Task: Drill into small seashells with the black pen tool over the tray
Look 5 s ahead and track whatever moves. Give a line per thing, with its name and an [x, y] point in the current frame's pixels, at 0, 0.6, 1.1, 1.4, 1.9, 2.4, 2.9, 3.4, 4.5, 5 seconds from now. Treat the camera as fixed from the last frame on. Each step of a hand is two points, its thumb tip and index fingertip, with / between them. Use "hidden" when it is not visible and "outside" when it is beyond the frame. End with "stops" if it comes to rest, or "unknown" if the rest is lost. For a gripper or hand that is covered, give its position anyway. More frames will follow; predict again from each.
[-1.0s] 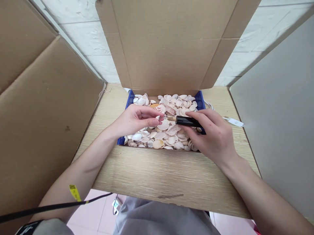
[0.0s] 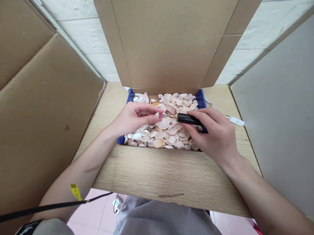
small white seashell: [158, 115] [159, 122] [159, 117] [158, 117] [158, 116] [159, 120] [158, 119] [158, 120] [158, 120] [157, 117]
left hand: [162, 119]/[164, 113] [164, 128]/[166, 121] [164, 121]/[164, 116] [163, 121]/[164, 115] [162, 121]/[164, 115] [163, 125]/[165, 118] [162, 124]/[163, 117] [162, 127]/[163, 120] [163, 126]/[163, 120] [162, 123]/[162, 117]

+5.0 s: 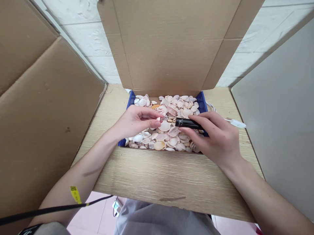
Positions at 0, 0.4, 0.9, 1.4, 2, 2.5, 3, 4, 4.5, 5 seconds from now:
small white seashell: [158, 119] [159, 121] [159, 120] [160, 118] [160, 121] [161, 121] [161, 120] [164, 123] [164, 124] [160, 116]
left hand: [163, 125]/[164, 119] [163, 126]/[163, 120] [164, 125]/[164, 121] [165, 123]/[166, 118] [164, 127]/[168, 119] [164, 128]/[169, 114] [165, 126]/[165, 113] [167, 130]/[171, 119] [167, 130]/[173, 122] [165, 120]/[165, 114]
right hand: [183, 127]/[188, 119] [181, 130]/[187, 127] [183, 129]/[188, 122] [184, 127]/[187, 120] [180, 130]/[187, 124] [181, 129]/[186, 123] [181, 129]/[187, 121] [180, 132]/[183, 123] [180, 133]/[183, 124] [181, 128]/[187, 120]

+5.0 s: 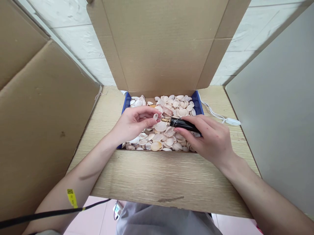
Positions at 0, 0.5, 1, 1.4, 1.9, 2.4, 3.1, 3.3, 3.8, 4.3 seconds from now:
small white seashell: [156, 117] [154, 112] [155, 116] [155, 119] [155, 120] [155, 123] stops
left hand: [160, 120]/[160, 115] [157, 113]/[158, 109] [158, 113]/[161, 112] [160, 119]/[163, 119] [159, 123]/[161, 116] [161, 127]/[161, 122] [161, 125]/[162, 118] [160, 124]/[163, 121] [161, 131]/[167, 120] [161, 130]/[167, 117]
right hand: [176, 128]/[182, 120] [177, 127]/[184, 119] [178, 126]/[184, 119] [183, 123]/[186, 117] [178, 127]/[181, 119] [186, 124]/[185, 120] [179, 127]/[181, 121] [180, 127]/[182, 120] [181, 127]/[181, 118] [175, 133]/[180, 125]

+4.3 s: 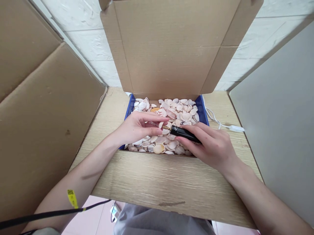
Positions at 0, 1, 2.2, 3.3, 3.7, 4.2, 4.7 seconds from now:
black pen drill: [184, 133] [184, 133] [187, 127] stops
small white seashell: [161, 125] [162, 126] [158, 116] [159, 123] [159, 119] [159, 123] [158, 120]
left hand: [165, 133]/[171, 120] [166, 131]/[169, 123] [160, 112]/[165, 116] [165, 120]/[166, 126] [162, 122]/[165, 117] [164, 124]/[165, 121] [161, 123]/[164, 117]
right hand: [179, 137]/[183, 128] [178, 137]/[182, 128] [183, 130]/[186, 123] [189, 127]/[187, 119] [184, 129]/[187, 117] [190, 127]/[190, 123] [184, 129]/[187, 121]

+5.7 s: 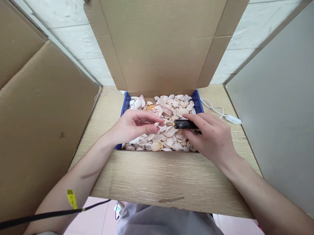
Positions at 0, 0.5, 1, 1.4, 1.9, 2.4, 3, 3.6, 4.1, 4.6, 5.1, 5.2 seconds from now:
black pen drill: [187, 124] [183, 121] [186, 122] [185, 125] [186, 122] [186, 122] [182, 122] [179, 129] [180, 128] [181, 127] [185, 123] [185, 123]
small white seashell: [157, 125] [154, 117] [155, 122] [155, 120] [156, 121] [156, 120] [153, 114] [157, 123] [159, 123] [158, 119] [153, 112] [153, 113]
left hand: [162, 130]/[163, 123] [160, 120]/[160, 114] [161, 127]/[162, 120] [160, 125]/[160, 118] [161, 125]/[161, 119] [160, 126]/[161, 118] [159, 118]/[159, 112] [162, 130]/[163, 122] [163, 129]/[165, 120] [163, 125]/[163, 116] [155, 112]/[158, 108] [155, 112]/[159, 109]
right hand: [186, 125]/[183, 118] [179, 127]/[179, 116] [189, 122]/[183, 113] [176, 129]/[180, 120] [183, 126]/[180, 119] [179, 126]/[184, 113] [180, 127]/[181, 117] [175, 133]/[180, 126] [177, 132]/[176, 121] [177, 131]/[178, 121] [180, 126]/[181, 119] [180, 127]/[181, 119]

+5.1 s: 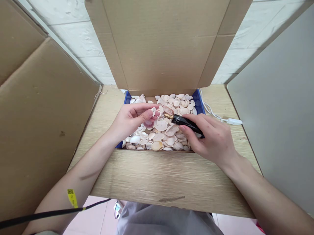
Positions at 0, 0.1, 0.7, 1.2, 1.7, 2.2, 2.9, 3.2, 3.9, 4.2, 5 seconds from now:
black pen drill: [186, 123] [186, 123] [187, 119] [185, 125] [186, 119] [185, 124] [186, 120] [187, 119] [183, 124] [184, 124] [180, 127]
small white seashell: [154, 112] [154, 112] [156, 118] [156, 115] [158, 119] [156, 115] [158, 118] [156, 118] [158, 121] stops
left hand: [156, 111]/[159, 107] [156, 111]/[160, 108] [161, 119]/[163, 115] [160, 116]/[162, 113] [163, 122]/[164, 118] [161, 119]/[162, 113] [161, 120]/[163, 117] [160, 123]/[161, 112] [162, 128]/[160, 120] [162, 131]/[161, 123] [161, 129]/[164, 119]
right hand: [181, 126]/[182, 119] [181, 126]/[182, 119] [186, 122]/[185, 112] [179, 127]/[182, 121] [187, 122]/[188, 116] [181, 126]/[185, 124] [188, 122]/[186, 118] [185, 124]/[186, 116] [181, 128]/[182, 119] [182, 127]/[182, 119] [178, 132]/[180, 122]

